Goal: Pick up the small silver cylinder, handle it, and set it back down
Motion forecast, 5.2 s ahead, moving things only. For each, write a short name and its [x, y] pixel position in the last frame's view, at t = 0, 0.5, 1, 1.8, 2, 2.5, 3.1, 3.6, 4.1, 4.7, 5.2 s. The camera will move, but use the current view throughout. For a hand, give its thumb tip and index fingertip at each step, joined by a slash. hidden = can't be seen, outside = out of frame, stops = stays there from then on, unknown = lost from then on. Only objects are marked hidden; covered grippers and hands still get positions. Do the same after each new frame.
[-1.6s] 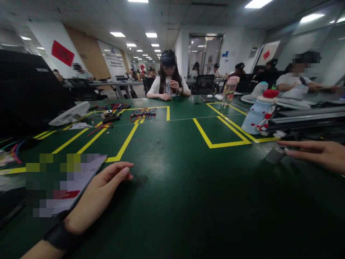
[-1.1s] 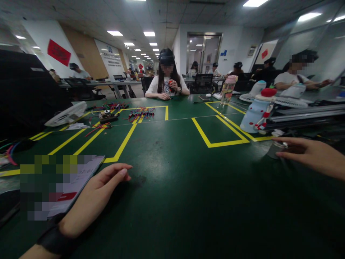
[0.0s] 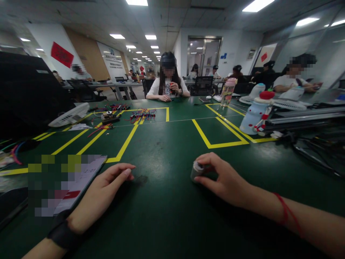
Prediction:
small silver cylinder: [197, 171] [186, 175] [187, 176] [215, 159] [255, 151] [274, 153] [274, 153] [274, 153] [274, 153] [255, 151] [185, 173]
left hand: [131, 170]/[134, 167] [168, 170]/[174, 166] [185, 168]/[189, 172] [159, 162]/[163, 163] [129, 163]/[132, 164] [132, 165]/[134, 166] [135, 166]/[137, 167] stops
right hand: [199, 180]/[198, 165] [186, 190]/[185, 169] [185, 190]/[186, 172] [213, 164]/[213, 149] [252, 152]/[255, 142] [211, 179]/[205, 164] [277, 145]/[277, 142] [279, 149]/[280, 145] [283, 152]/[282, 148] [254, 155]/[258, 144] [186, 187]/[183, 170]

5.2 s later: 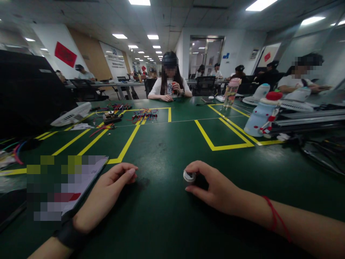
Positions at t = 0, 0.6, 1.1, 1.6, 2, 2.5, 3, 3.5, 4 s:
small silver cylinder: [189, 178] [189, 180] [198, 176] [199, 176] [198, 176] [269, 150] [282, 152] [271, 151] [271, 151]
left hand: [135, 170]/[138, 170] [192, 174]/[197, 178] [184, 179]/[186, 181] [178, 169]/[182, 170] [137, 166]/[141, 169] [135, 164]/[139, 166] [134, 166]/[138, 168] stops
right hand: [190, 192]/[187, 174] [190, 195]/[186, 176] [200, 189]/[196, 172] [199, 188]/[195, 172] [198, 186]/[195, 171] [264, 152]/[269, 140] [275, 151]/[284, 144] [214, 186]/[206, 170] [190, 188]/[187, 186]

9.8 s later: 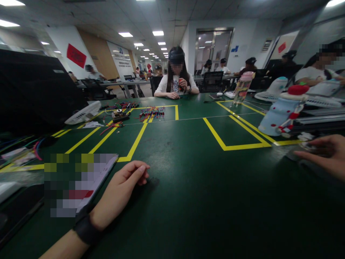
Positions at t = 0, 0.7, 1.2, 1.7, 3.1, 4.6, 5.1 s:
small silver cylinder: [301, 152] [199, 175] [198, 178] [203, 177] [321, 158] [321, 158] hidden
left hand: [146, 166]/[149, 169] [150, 168]/[154, 170] [198, 171]/[205, 172] [190, 176]/[192, 178] [146, 170]/[149, 171] stops
right hand: [294, 151]/[312, 146] [203, 187]/[199, 170] [198, 188]/[196, 170] [202, 185]/[200, 170] [232, 187]/[224, 167] unknown

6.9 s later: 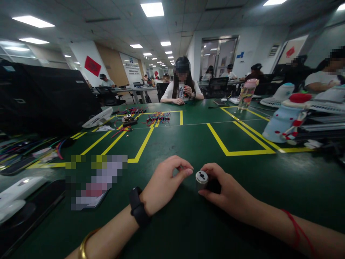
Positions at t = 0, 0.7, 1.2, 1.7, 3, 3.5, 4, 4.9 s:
small silver cylinder: [202, 180] [216, 172] [266, 169] [315, 166] [315, 166] [315, 166] [307, 161] [199, 179]
left hand: [193, 171]/[195, 173] [179, 170]/[184, 169] [152, 172]/[155, 174] [153, 173]/[156, 176] [153, 176]/[157, 177] stops
right hand: [204, 193]/[201, 174] [218, 180]/[215, 160] unknown

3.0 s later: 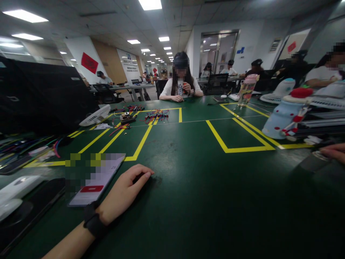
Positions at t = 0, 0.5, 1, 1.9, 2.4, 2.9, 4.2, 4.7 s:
small silver cylinder: [314, 161] [314, 161] [307, 157] [197, 176] stops
left hand: [151, 174]/[155, 175] [151, 174]/[155, 175] [151, 174]/[154, 175] [151, 174]/[155, 176] [151, 174]/[155, 177] [152, 173]/[156, 175] [190, 181]/[192, 181] [190, 183]/[192, 180]

